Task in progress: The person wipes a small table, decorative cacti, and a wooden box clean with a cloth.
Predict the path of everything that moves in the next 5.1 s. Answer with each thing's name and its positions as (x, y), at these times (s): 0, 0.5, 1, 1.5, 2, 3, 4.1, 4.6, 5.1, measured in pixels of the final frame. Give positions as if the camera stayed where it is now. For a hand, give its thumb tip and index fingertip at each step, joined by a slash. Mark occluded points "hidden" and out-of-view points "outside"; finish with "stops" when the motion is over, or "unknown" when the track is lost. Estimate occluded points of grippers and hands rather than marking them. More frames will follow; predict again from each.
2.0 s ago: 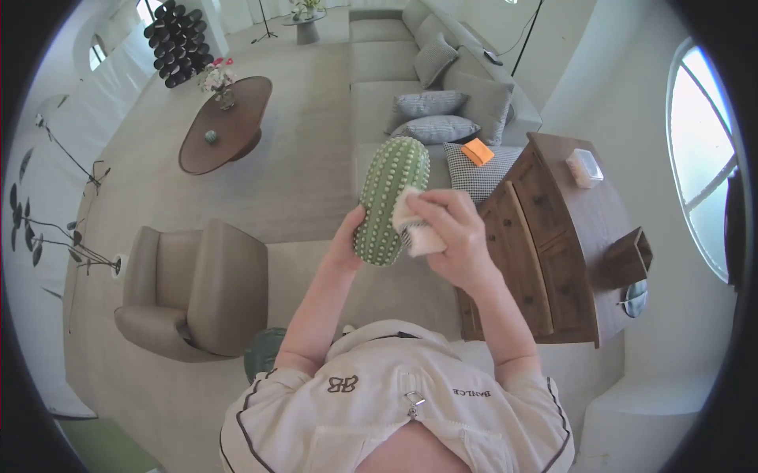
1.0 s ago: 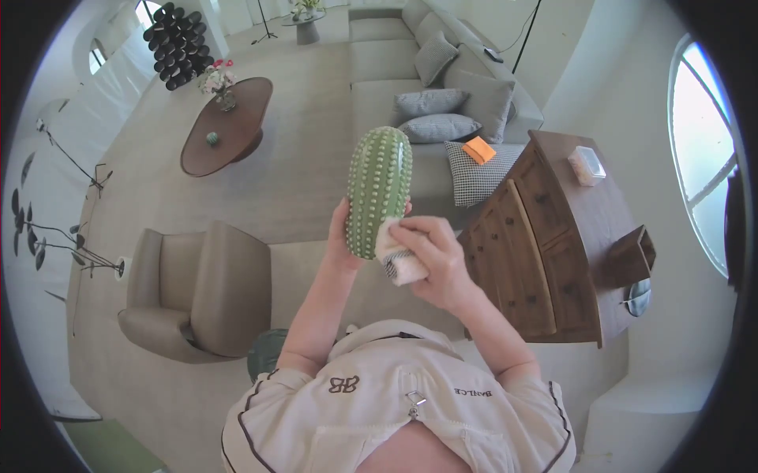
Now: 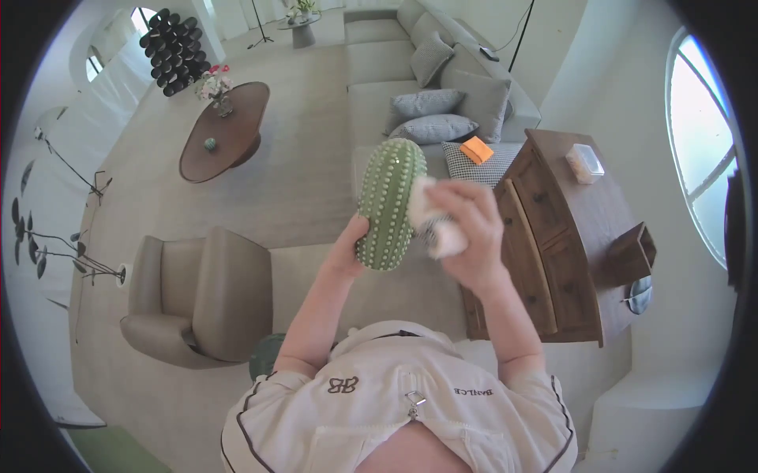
white cleaning cloth: (434, 219) (404, 237) (435, 201) (393, 249) (392, 248) (392, 258) (432, 205) (405, 247) (392, 256)
left hand: (363, 217)/(395, 201) (353, 213)/(388, 202) (351, 218)/(390, 208) (348, 195)/(392, 191) (358, 203)/(396, 192) (357, 200)/(389, 196) (350, 210)/(394, 198) (342, 197)/(379, 195) (360, 213)/(393, 203)
right hand: (414, 244)/(426, 194) (413, 239)/(399, 212) (438, 209)/(427, 181) (390, 252)/(387, 228) (392, 250)/(388, 227) (407, 257)/(389, 236) (438, 213)/(422, 186) (398, 253)/(400, 223) (387, 260)/(388, 233)

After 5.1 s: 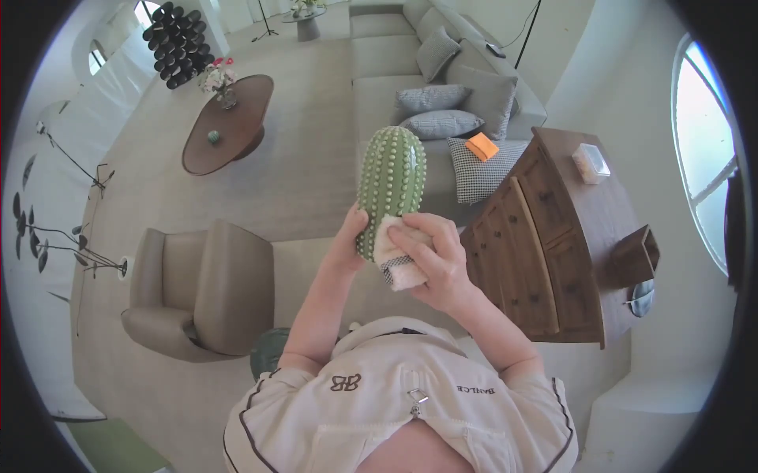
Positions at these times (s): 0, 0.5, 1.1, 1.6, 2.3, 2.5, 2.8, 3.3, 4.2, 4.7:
green ceramic cactus: (391, 192) (393, 207) (380, 194) (382, 203) (420, 227) (411, 227) (395, 230) (413, 232) (372, 165) (481, 173)
white cleaning cloth: (398, 254) (437, 194) (434, 219) (464, 202) (448, 168) (434, 195) (434, 221) (458, 173) (420, 240) (506, 244)
left hand: (366, 209)/(399, 200) (371, 219)/(401, 200) (341, 198)/(384, 184) (362, 235)/(385, 193) (409, 265)/(398, 198) (408, 265)/(396, 197) (387, 267)/(396, 206) (400, 271)/(401, 203) (388, 206)/(378, 161) (493, 222)/(476, 170)
right hand: (392, 258)/(395, 230) (447, 200)/(431, 171) (416, 235)/(422, 196) (451, 216)/(448, 183) (450, 175)/(442, 183) (459, 206)/(422, 181) (442, 263)/(431, 208) (472, 187)/(455, 187) (430, 229)/(416, 216) (516, 241)/(505, 235)

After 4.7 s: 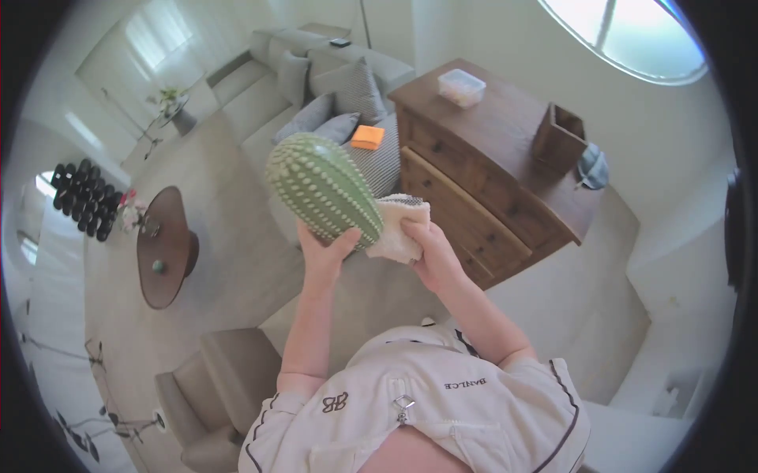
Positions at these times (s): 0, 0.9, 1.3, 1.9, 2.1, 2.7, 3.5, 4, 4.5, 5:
green ceramic cactus: (323, 190) (594, 83) (591, 87) (581, 101) (581, 102) (582, 105) (574, 107) (572, 107) stops
white cleaning cloth: (399, 228) (624, 117) (615, 111) (605, 119) (606, 121) (602, 125) (596, 135) (594, 142) (589, 138) (586, 136)
left hand: (357, 227)/(324, 187) (608, 111)/(582, 80) (602, 112)/(577, 78) (591, 123)/(567, 92) (591, 125)/(565, 92) (591, 130)/(568, 98) (553, 100)/(555, 108) (548, 98)/(546, 108) (548, 101)/(546, 117) (562, 146)/(542, 110)
right hand: (405, 220)/(395, 220) (631, 109)/(622, 101) (617, 106)/(610, 100) (609, 114)/(602, 112) (608, 116)/(603, 115) (608, 123)/(600, 122) (596, 135)/(592, 131) (594, 144)/(588, 134) (586, 144)/(584, 130) (581, 139)/(579, 130)

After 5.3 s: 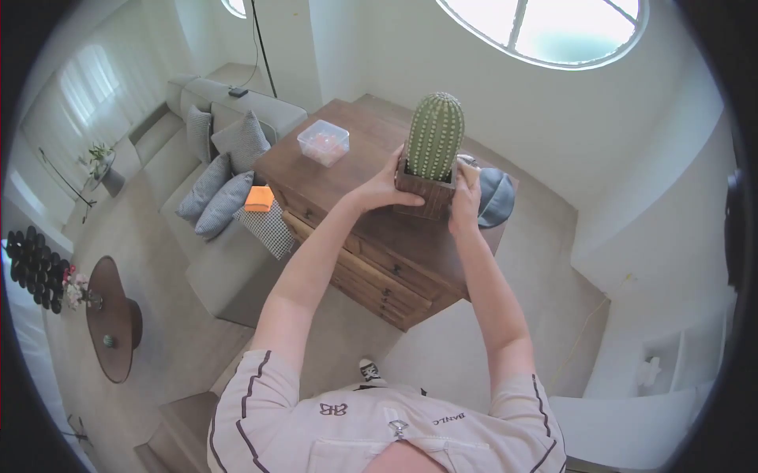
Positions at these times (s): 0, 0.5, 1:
green ceramic cactus: (434, 138) (417, 141) (315, 177)
white cleaning cloth: (467, 164) (451, 163) (359, 181)
square wooden box: (426, 193) (413, 197) (329, 235)
left hand: (426, 201)/(403, 141) (414, 208)/(382, 146) (334, 254)/(281, 191)
right hand: (459, 171)/(456, 158) (443, 170)/(437, 157) (349, 192)/(338, 186)

